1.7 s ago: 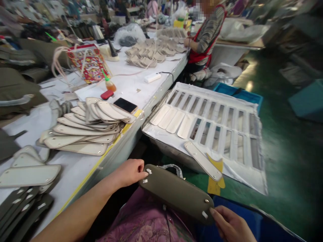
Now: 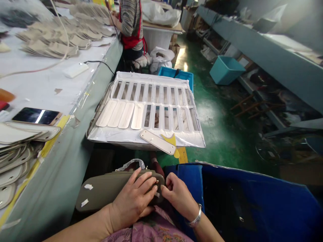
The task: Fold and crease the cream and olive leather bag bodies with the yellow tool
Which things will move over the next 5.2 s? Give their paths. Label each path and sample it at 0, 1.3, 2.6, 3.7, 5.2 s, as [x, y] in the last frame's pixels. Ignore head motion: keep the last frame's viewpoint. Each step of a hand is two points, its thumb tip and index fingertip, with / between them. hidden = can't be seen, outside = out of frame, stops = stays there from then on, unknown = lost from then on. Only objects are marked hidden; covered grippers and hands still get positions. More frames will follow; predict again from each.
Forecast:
olive leather bag body with cream lining: [119, 190] [107, 198] [114, 196] [116, 200] [126, 199]
left hand: [154, 209]/[157, 189] [69, 197]/[65, 197] [87, 196]/[92, 173] [116, 218]/[120, 179] [151, 205]/[153, 184]
right hand: [163, 186]/[167, 188] [89, 208]/[80, 188] [134, 185]/[137, 169] [116, 192]/[132, 180] [156, 197]/[154, 181]

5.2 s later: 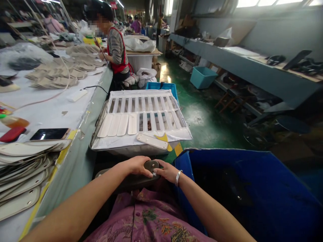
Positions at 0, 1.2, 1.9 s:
left hand: [150, 176]/[151, 165] [135, 196]/[134, 163] [140, 180]/[140, 149]

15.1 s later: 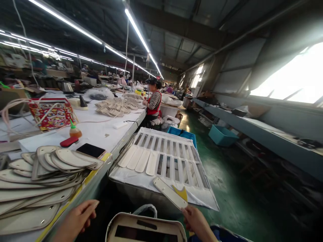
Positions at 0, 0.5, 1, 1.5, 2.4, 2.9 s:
cream rounded insert strip: [151, 163] [151, 163] [155, 162] [156, 158] [169, 158] [160, 185]
left hand: [99, 202]/[100, 205] [152, 171]/[151, 171] [155, 168]/[154, 169] [156, 162]/[157, 164] [156, 155]/[155, 159] unknown
right hand: [182, 208]/[182, 216] [161, 195]/[161, 183] [163, 197]/[163, 181] [164, 196]/[163, 183] [182, 176]/[191, 156] [184, 221]/[180, 172]

